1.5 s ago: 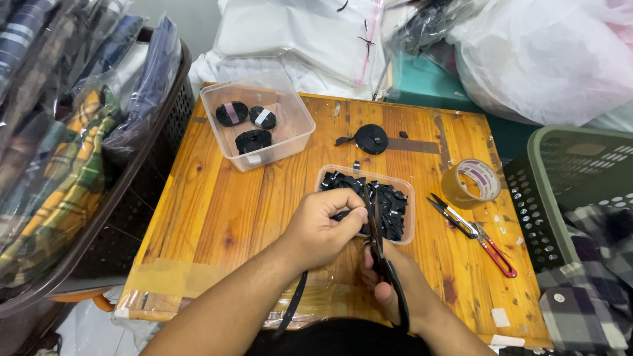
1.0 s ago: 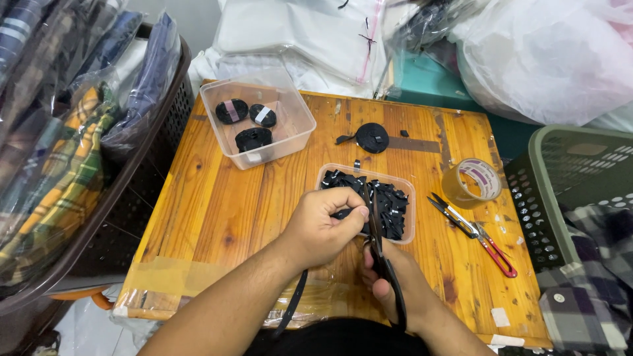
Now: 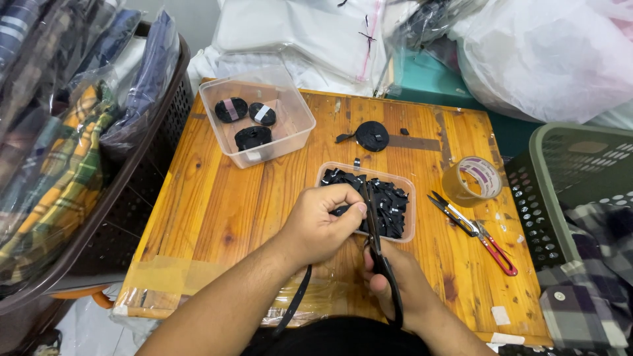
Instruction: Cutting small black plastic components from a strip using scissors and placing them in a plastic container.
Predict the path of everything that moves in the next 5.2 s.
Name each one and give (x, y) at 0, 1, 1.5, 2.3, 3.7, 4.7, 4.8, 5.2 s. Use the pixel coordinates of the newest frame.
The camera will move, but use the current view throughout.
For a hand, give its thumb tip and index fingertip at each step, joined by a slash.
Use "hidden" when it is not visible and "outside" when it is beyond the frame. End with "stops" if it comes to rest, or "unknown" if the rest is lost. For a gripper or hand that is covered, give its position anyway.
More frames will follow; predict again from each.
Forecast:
large black scissors: (377, 247) (378, 248) (378, 248) (376, 247) (460, 198) (451, 206) (449, 206) (407, 239)
long black label strip: (303, 288) (304, 287) (303, 287) (302, 286) (322, 198) (391, 217) (390, 216) (339, 199)
left hand: (362, 205)/(359, 221) (361, 203)/(360, 218) (361, 204)/(359, 219) (359, 203)/(358, 217) (320, 185)/(310, 187) (388, 220)/(389, 222) (383, 215)/(388, 222) (359, 190)/(366, 199)
right hand: (379, 281)/(370, 272) (383, 278)/(375, 275) (385, 279)/(378, 276) (373, 275)/(376, 278) (416, 218)/(430, 213) (406, 220)/(421, 215) (401, 219)/(415, 213) (415, 276)/(380, 248)

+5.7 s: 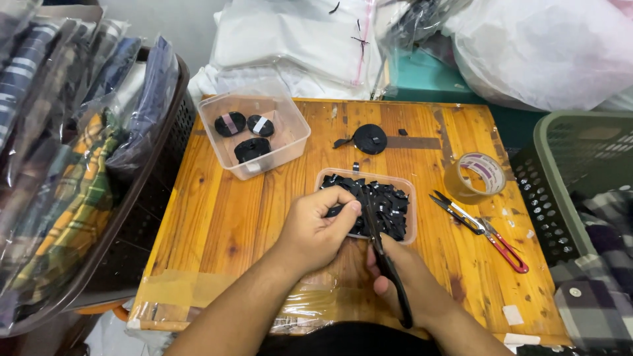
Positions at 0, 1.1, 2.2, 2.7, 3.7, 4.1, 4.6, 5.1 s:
large black scissors: (380, 251) (375, 250) (373, 250) (419, 236) (425, 240) (383, 251) stops
long black label strip: (334, 211) (336, 216) (333, 215) (340, 218) (330, 269) (327, 269) (329, 273) (335, 280)
left hand: (355, 205)/(357, 219) (358, 210)/(358, 225) (354, 206)/(352, 222) (359, 213)/(358, 232) (353, 209)/(352, 220) (337, 198)/(340, 210) (336, 196)/(341, 206) (352, 205)/(355, 218)
right hand: (381, 283)/(373, 270) (378, 281)/(371, 270) (371, 275)/(375, 278) (383, 248)/(399, 249) (430, 298)/(401, 254) (392, 287)/(383, 271) (397, 289)/(394, 275) (393, 286)/(391, 272)

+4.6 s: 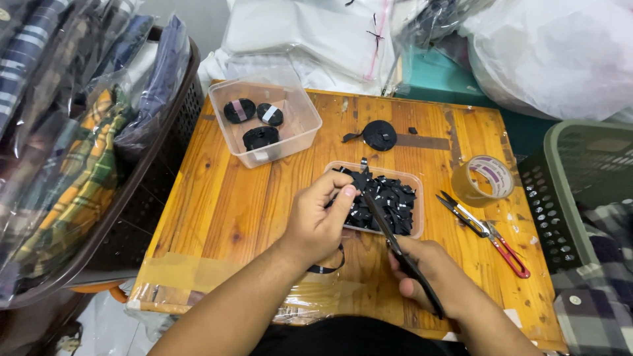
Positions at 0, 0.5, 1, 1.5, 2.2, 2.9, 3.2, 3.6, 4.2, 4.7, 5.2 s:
large black scissors: (395, 247) (395, 245) (394, 243) (398, 242) (446, 197) (440, 203) (436, 215) (418, 229) (433, 209) (428, 211) (416, 220)
long black label strip: (338, 265) (343, 272) (341, 271) (340, 271) (334, 255) (335, 251) (325, 243) (311, 241) (306, 235) (316, 237) (320, 240)
shallow plastic tray of black pieces: (374, 200) (374, 200) (374, 200) (374, 200) (378, 196) (376, 192) (376, 191) (371, 191) (362, 187) stops
left hand: (350, 188)/(354, 199) (364, 199)/(366, 212) (363, 194)/(367, 206) (360, 189)/(364, 201) (342, 180)/(344, 186) (353, 161)/(361, 165) (366, 159)/(372, 155) (374, 163)/(371, 168) (326, 164)/(318, 154) (323, 165)/(313, 161) (346, 155)/(348, 162)
right hand: (407, 284)/(401, 271) (402, 282)/(397, 268) (396, 275)/(397, 268) (399, 278)/(398, 264) (422, 207)/(436, 208) (424, 209)/(418, 209) (424, 228)/(425, 235) (400, 246)/(410, 246) (421, 221)/(420, 215) (421, 214)/(418, 237) (414, 232)/(401, 238)

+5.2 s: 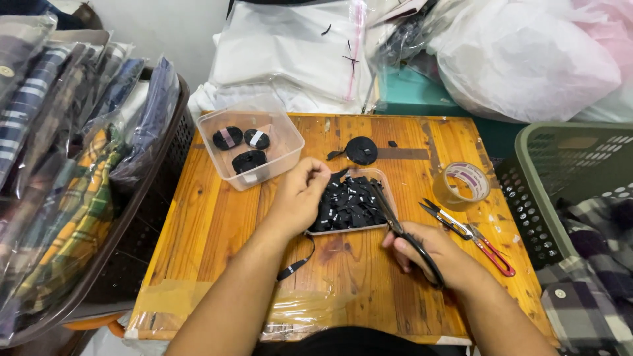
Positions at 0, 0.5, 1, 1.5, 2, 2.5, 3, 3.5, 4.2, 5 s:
large black scissors: (398, 228) (397, 231) (390, 234) (390, 234) (385, 234) (386, 233) (386, 232) (385, 232) (384, 233) (390, 233)
long black label strip: (309, 255) (297, 258) (340, 188) (351, 177) (351, 181) (331, 195) (331, 196) (333, 195) (331, 195) hidden
left hand: (327, 173)/(329, 180) (338, 176)/(344, 185) (339, 188)/(345, 198) (343, 175)/(350, 181) (350, 183)/(355, 191) (349, 184)/(354, 193) (352, 185)/(357, 191) (352, 186)/(357, 192) (350, 185)/(355, 191) (334, 184)/(342, 195)
right hand: (396, 241)/(386, 247) (399, 240)/(388, 257) (385, 242)/(389, 261) (383, 244)/(390, 259) (378, 242)/(387, 260) (380, 240)/(388, 262) (380, 241)/(389, 263) (380, 238)/(388, 263) (378, 240)/(390, 266) (391, 238)/(389, 265)

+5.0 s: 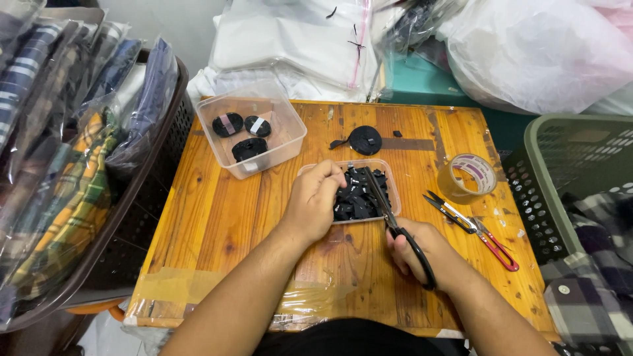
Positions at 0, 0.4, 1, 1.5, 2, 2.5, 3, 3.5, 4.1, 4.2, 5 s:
large black scissors: (393, 225) (394, 224) (392, 227) (387, 227) (386, 226) (386, 226) (419, 201) (414, 183) (434, 173) (435, 173) (426, 181)
long black label strip: hidden hidden (355, 174) (351, 171) (351, 171) (351, 172) (347, 201) (349, 200) (277, 265) (274, 263) (288, 274)
left hand: (336, 174)/(344, 186) (339, 178)/(344, 170) (353, 175)/(342, 169) (351, 176)/(337, 172) (352, 176)/(339, 174) (351, 176)/(339, 172) (371, 200)/(364, 188) (365, 201)/(363, 190) (333, 182)/(332, 186) (331, 175)/(327, 174) (362, 200)/(364, 202)
right hand: (393, 231)/(390, 259) (398, 234)/(390, 255) (395, 243)/(394, 252) (385, 243)/(392, 251) (384, 242)/(392, 252) (379, 241)/(396, 252) (382, 223)/(397, 217) (380, 201)/(394, 196) (404, 193)/(416, 187) (404, 193)/(417, 187) (388, 197)/(404, 193)

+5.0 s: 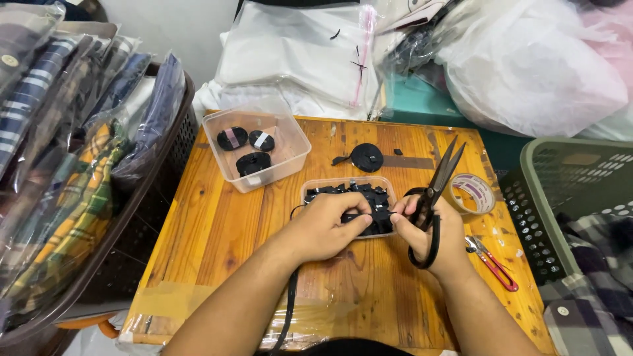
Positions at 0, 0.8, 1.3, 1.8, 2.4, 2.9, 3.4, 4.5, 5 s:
large black scissors: (429, 201) (395, 251) (387, 249) (387, 249) (403, 242) (407, 238) (403, 255) (398, 257) (398, 257)
long black label strip: (292, 292) (289, 294) (288, 304) (288, 305) (289, 304) (290, 302) (292, 284) stops
left hand: (367, 218)/(370, 220) (356, 191)/(358, 200) (361, 200)/(357, 214) (361, 201)/(357, 215) (356, 199)/(360, 209) (341, 186)/(349, 193) (344, 210)/(363, 190) (352, 232)/(370, 212) (350, 234)/(369, 214)
right hand: (392, 216)/(407, 212) (394, 272)/(394, 277) (386, 277)/(388, 275) (386, 277)/(391, 276) (396, 271)/(391, 259) (398, 254)/(397, 256) (418, 286)/(411, 280) (396, 285)/(413, 280) (391, 286)/(418, 278)

